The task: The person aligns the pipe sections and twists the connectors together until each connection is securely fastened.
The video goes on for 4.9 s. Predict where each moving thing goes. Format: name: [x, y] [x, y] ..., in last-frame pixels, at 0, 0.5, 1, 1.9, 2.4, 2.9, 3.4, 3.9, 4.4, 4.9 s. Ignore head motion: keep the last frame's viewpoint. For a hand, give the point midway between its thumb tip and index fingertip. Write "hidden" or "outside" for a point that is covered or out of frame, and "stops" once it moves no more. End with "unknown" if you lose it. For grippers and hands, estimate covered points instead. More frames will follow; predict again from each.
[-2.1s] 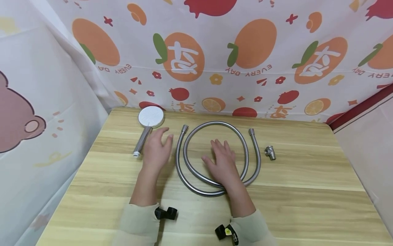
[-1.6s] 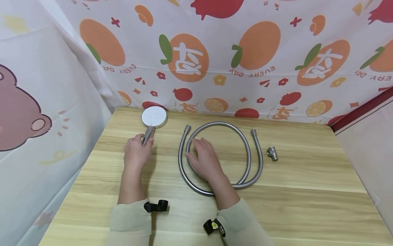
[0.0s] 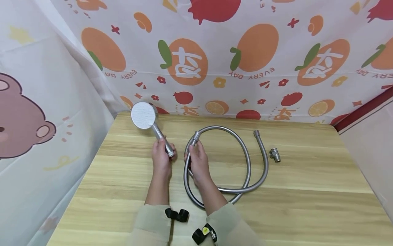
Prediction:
chrome shower head with white face: [152, 126] [151, 126] [152, 126] [149, 124] [154, 121] [161, 120] [165, 121] stops
left hand: [153, 138] [156, 134] [155, 134] [151, 136] [153, 136] [159, 134] [164, 136] stops
right hand: [181, 141] [177, 145] [173, 151] [163, 159] [162, 157] [167, 160] [170, 159] stops

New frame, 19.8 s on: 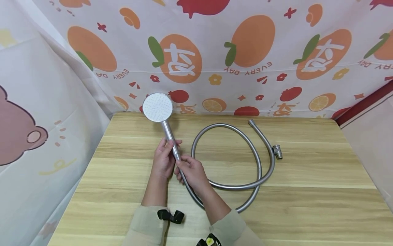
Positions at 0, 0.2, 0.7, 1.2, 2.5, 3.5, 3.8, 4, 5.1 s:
chrome shower head with white face: [164, 122] [161, 122] [150, 125] [142, 127] stops
flexible metal shower hose: [222, 125] [222, 125] [222, 123] [219, 121] [216, 117] stops
left hand: [162, 137] [159, 136] [148, 136] [141, 135] [147, 136] [200, 147] [214, 152] stops
right hand: [165, 160] [165, 160] [162, 168] [161, 179] [207, 145] [255, 142] [261, 142] [265, 146] [263, 147]

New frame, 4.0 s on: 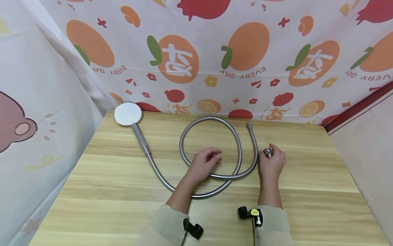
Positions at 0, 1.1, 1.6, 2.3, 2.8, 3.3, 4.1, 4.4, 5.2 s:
small metal angle valve: [268, 152] [266, 152] [266, 152] [265, 153] [266, 154] [267, 155] [267, 153] [256, 146] [198, 142]
left hand: [210, 155] [207, 155] [207, 154] [220, 152] [249, 149] [259, 155] [258, 155] [248, 149] [189, 144]
right hand: [257, 148] [255, 149] [254, 149] [254, 151] [258, 154] [269, 157] [269, 155] [262, 150] [246, 143]

